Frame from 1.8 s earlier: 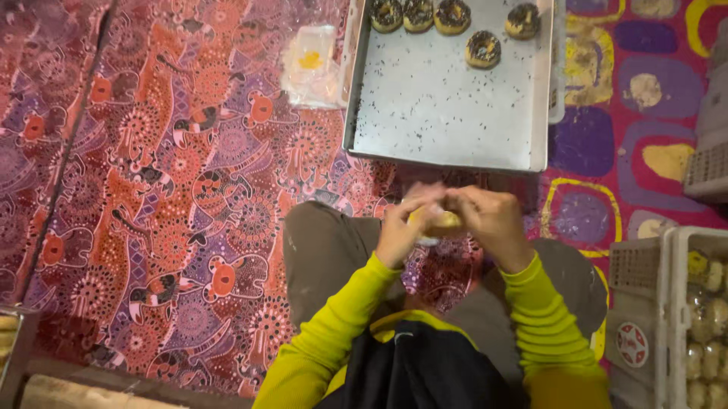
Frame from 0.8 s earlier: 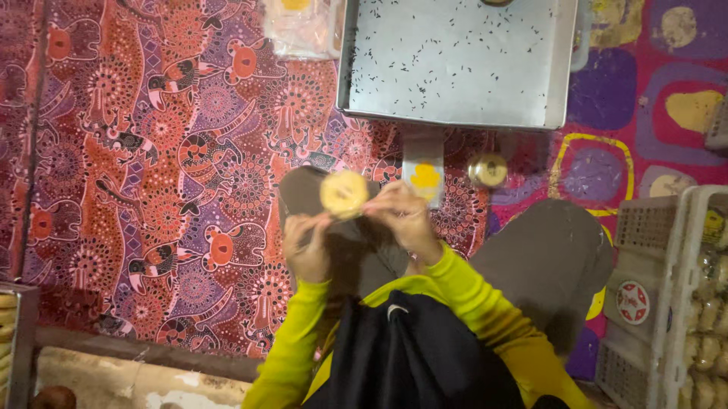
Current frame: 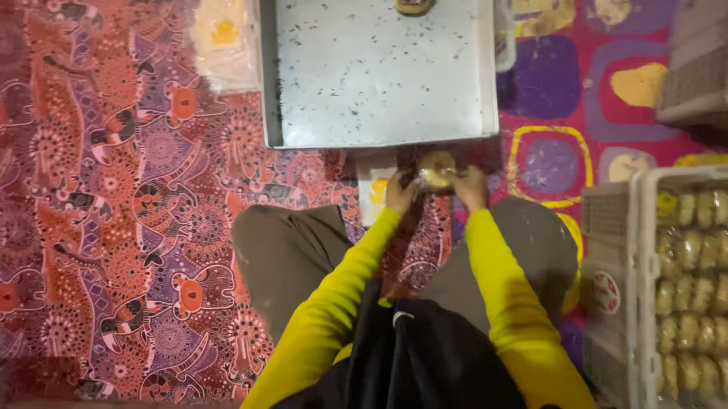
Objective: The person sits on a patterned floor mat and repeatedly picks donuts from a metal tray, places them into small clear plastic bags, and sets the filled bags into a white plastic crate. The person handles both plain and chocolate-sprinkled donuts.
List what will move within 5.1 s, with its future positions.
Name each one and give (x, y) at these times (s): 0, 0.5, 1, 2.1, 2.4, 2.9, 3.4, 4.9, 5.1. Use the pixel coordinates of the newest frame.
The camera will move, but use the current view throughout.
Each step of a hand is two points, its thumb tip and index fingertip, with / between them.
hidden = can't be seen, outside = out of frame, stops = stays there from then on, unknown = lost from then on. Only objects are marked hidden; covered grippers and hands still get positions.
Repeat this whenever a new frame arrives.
chocolate-sprinkled donut: (414, 5) (414, 5) (414, 5) (405, 251) (414, 294) (347, 288) (416, 203) hidden hidden
clear plastic bag with yellow logo: (377, 190) (381, 200) (262, 179) (378, 269) (403, 308) (336, 296) (417, 208) hidden hidden
left hand: (417, 176)/(408, 167) (381, 211)/(369, 170) (264, 181)/(283, 170) (390, 226)/(398, 211) (401, 283)/(411, 278) (315, 259)/(323, 260) (397, 228)/(390, 219) (434, 224)/(445, 228) (351, 211)/(356, 205)
right hand: (440, 174)/(459, 175) (374, 162)/(375, 152) (389, 33)/outside (412, 214)/(409, 203) (472, 215)/(475, 211) (359, 245)/(349, 247) (422, 206)/(431, 194) outside unknown

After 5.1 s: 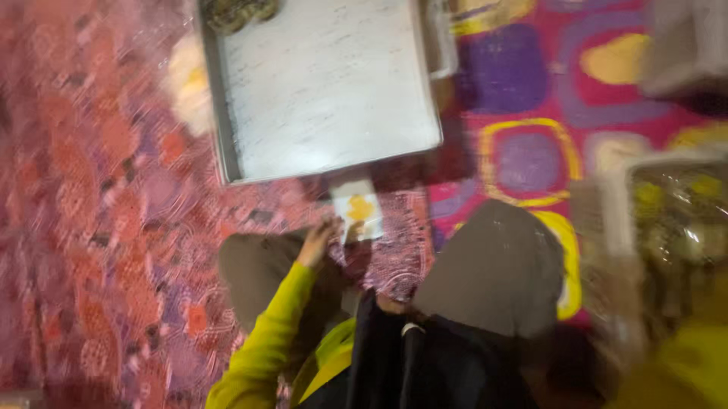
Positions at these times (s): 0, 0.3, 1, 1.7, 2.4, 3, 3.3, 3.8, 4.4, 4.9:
chocolate-sprinkled donut: (259, 6) (259, 6) (259, 6) (274, 199) (326, 202) (361, 327) (323, 310) (278, 288) (407, 188) (401, 171)
clear plastic bag with yellow logo: (358, 209) (360, 205) (246, 213) (262, 175) (297, 224) (353, 330) (317, 312) (275, 290) (407, 189) (401, 171)
left hand: (336, 224)/(343, 218) (359, 212)/(339, 190) (252, 211)/(265, 202) (264, 179)/(283, 161) (339, 195)/(350, 184) (365, 269)/(374, 259) (349, 303)/(356, 295) (288, 282)/(290, 276) (359, 217)/(348, 198) (376, 209)/(362, 175)

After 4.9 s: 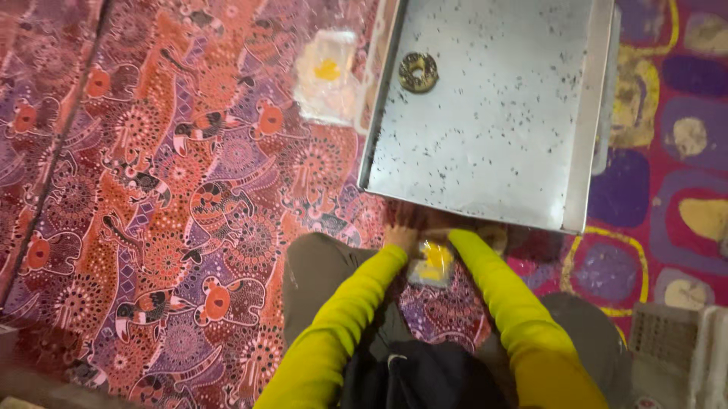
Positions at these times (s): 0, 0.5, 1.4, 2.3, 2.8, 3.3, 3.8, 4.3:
chocolate-sprinkled donut: (493, 237) (493, 237) (493, 237) (493, 237) (493, 237) (493, 237) (483, 340) outside
chocolate-sprinkled donut: (417, 73) (417, 73) (427, 286) outside outside (415, 287) (500, 328) outside
clear plastic bag with yellow logo: (493, 237) (493, 237) (493, 237) (493, 237) (493, 237) (493, 237) (483, 340) outside
clear plastic bag with yellow logo: (433, 259) (314, 234) (409, 289) outside outside (416, 289) (503, 329) outside
left hand: (422, 257)/(419, 219) (306, 227)/(322, 223) (411, 246)/(417, 240) (432, 349)/(439, 342) (384, 328)/(400, 326) (396, 292)/(391, 281) (464, 299)/(470, 297) outside/(649, 403)
right hand: (427, 211)/(430, 197) (404, 124)/(444, 55) (434, 292)/(483, 232) (476, 322)/(477, 306) (411, 340)/(404, 337) (422, 281)/(423, 268) (500, 344)/(498, 310) outside

